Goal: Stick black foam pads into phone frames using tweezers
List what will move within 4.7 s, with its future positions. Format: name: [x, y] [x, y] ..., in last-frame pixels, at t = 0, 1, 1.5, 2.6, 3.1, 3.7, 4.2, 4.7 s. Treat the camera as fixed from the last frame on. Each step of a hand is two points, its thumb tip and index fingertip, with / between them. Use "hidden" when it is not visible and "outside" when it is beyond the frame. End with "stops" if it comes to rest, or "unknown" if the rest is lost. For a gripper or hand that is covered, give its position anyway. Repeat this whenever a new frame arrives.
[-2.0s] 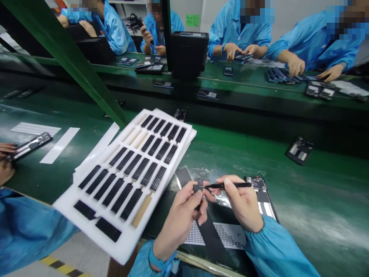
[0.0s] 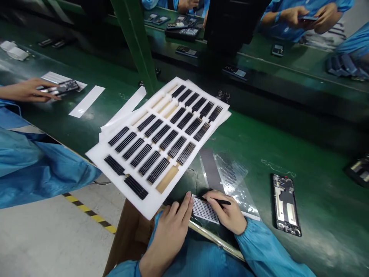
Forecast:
black tweezers: [216, 201] [337, 191] [308, 181] [344, 185] [330, 200] hidden hidden hidden
black phone frame: [285, 204] [285, 204] [285, 204] [280, 195] [290, 200] [325, 139] hidden hidden
black phone frame: [223, 99] [223, 99] [223, 99] [223, 99] [223, 99] [223, 99] [264, 123] [279, 192]
small black plastic part: hidden [196, 200] [280, 216] [293, 220] [294, 223] hidden hidden hidden
left hand: [175, 217]/[191, 200] [194, 205]/[195, 187] [276, 222]/[286, 211] [289, 229]/[299, 224] [294, 207]/[328, 189] [137, 195]/[137, 184] [155, 176]/[156, 171] [161, 169]/[161, 173]
right hand: [210, 199]/[203, 199] [340, 183]/[323, 178] [307, 175]/[290, 177] [357, 181]/[324, 176] [317, 196]/[318, 205] [305, 140]/[312, 143] [246, 123]/[267, 124] [294, 201]/[295, 203]

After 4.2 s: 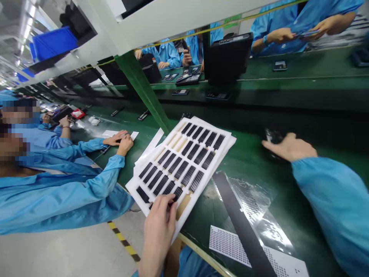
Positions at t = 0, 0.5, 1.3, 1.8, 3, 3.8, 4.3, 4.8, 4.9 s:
black tweezers: hidden hidden [237, 243] [263, 214] [274, 245] [274, 249] [258, 172] stops
black phone frame: [276, 143] [330, 227] stops
bunch of black plastic parts: [175, 196] [177, 194] [215, 268] [221, 255] [227, 225] [227, 227] [234, 194] [239, 193] [239, 193]
left hand: [172, 203]/[174, 199] [177, 197]/[178, 201] [203, 261]/[215, 237] [207, 246]/[220, 224] [220, 212]/[235, 218] [232, 223]/[240, 222] [222, 196]/[230, 179] [225, 194]/[235, 177] [226, 193]/[235, 177]
right hand: [259, 144]/[286, 141] [345, 243]/[356, 247] [234, 241]/[225, 237] [260, 213]/[253, 212] [269, 239]/[256, 228] [267, 244]/[253, 228] [257, 165]/[252, 171] [255, 167]/[250, 173] [254, 167]/[249, 173]

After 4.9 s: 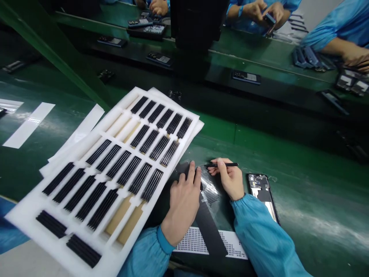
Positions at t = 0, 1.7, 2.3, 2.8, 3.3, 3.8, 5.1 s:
black tweezers: [222, 165] outside [196, 237] [198, 236] [186, 227] [303, 190] [316, 172]
bunch of black plastic parts: [201, 186] [190, 273] [171, 265] [173, 256] [173, 253] [170, 234] [277, 246]
left hand: [187, 189]/[198, 169] outside/[204, 252] outside/[170, 240] [154, 268]/[172, 231] [154, 269]/[172, 230] [175, 237]/[177, 223] [260, 233]/[275, 222]
right hand: [218, 159]/[211, 163] outside/[276, 262] [191, 236]/[184, 232] [192, 234]/[185, 233] [179, 230]/[172, 231] [308, 184]/[288, 183] [329, 166]/[304, 166]

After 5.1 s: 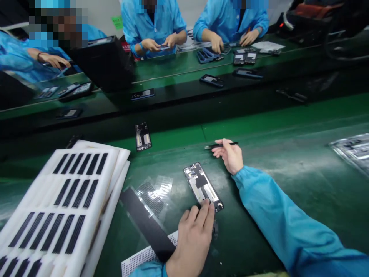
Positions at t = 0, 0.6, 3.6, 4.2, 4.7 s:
black tweezers: [222, 145] [224, 143] hidden [123, 184] [131, 233]
black phone frame: [202, 188] [205, 185] [192, 137] [201, 141] [201, 141]
bunch of black plastic parts: [214, 228] [219, 223] [104, 275] [136, 210] [92, 258]
left hand: [200, 223]/[211, 205] [209, 216]/[218, 204] [101, 274]/[112, 254] [128, 222]/[131, 199] [78, 249]/[109, 227]
right hand: [223, 138]/[217, 144] [223, 134]/[218, 141] [188, 141]/[188, 152] [107, 187]/[123, 188] [127, 235]/[125, 225]

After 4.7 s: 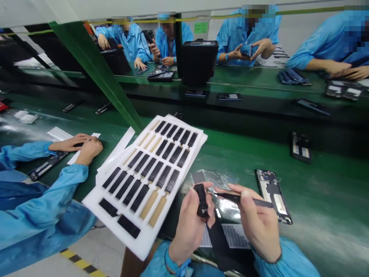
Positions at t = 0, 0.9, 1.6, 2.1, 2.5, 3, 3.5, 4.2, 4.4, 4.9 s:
black tweezers: [242, 199] [257, 232] [214, 227] [209, 226] [213, 228] [248, 207] [248, 207] [248, 205] [257, 227] [255, 247]
bunch of black plastic parts: [201, 201] [212, 232] [176, 252] hidden hidden hidden hidden [210, 219] [216, 231] [220, 250]
left hand: [196, 188]/[208, 186] [209, 217]/[224, 218] [174, 255]/[178, 235] [176, 260]/[188, 229] [175, 260]/[188, 230] [209, 231]/[221, 208] [210, 227]/[221, 206] [213, 219]/[217, 213] [220, 235]/[223, 230] [224, 257]/[228, 254]
right hand: [244, 199]/[227, 191] [253, 225]/[233, 216] [214, 220]/[206, 223] [206, 223]/[199, 227] [211, 224]/[204, 226] [246, 200]/[237, 204] [245, 200]/[236, 204] [249, 199]/[239, 204] [258, 218]/[244, 220] [256, 241]/[239, 241]

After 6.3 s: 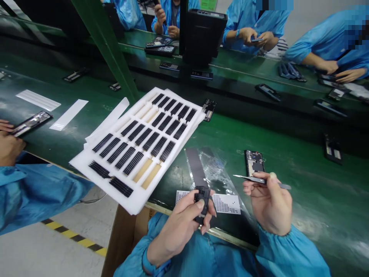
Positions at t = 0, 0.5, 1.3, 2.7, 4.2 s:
black tweezers: [262, 181] [199, 194] [198, 200] [274, 150] [305, 150]
bunch of black plastic parts: [202, 203] [177, 214] hidden [236, 197] [262, 192]
left hand: [203, 200]/[211, 196] [166, 216]/[175, 200] [167, 214]/[179, 197] [239, 201]/[242, 195] [249, 186]/[265, 185]
right hand: [269, 176]/[253, 176] [196, 190]/[189, 193] [197, 198]/[189, 197] [274, 145]/[263, 159] [316, 144]/[293, 147]

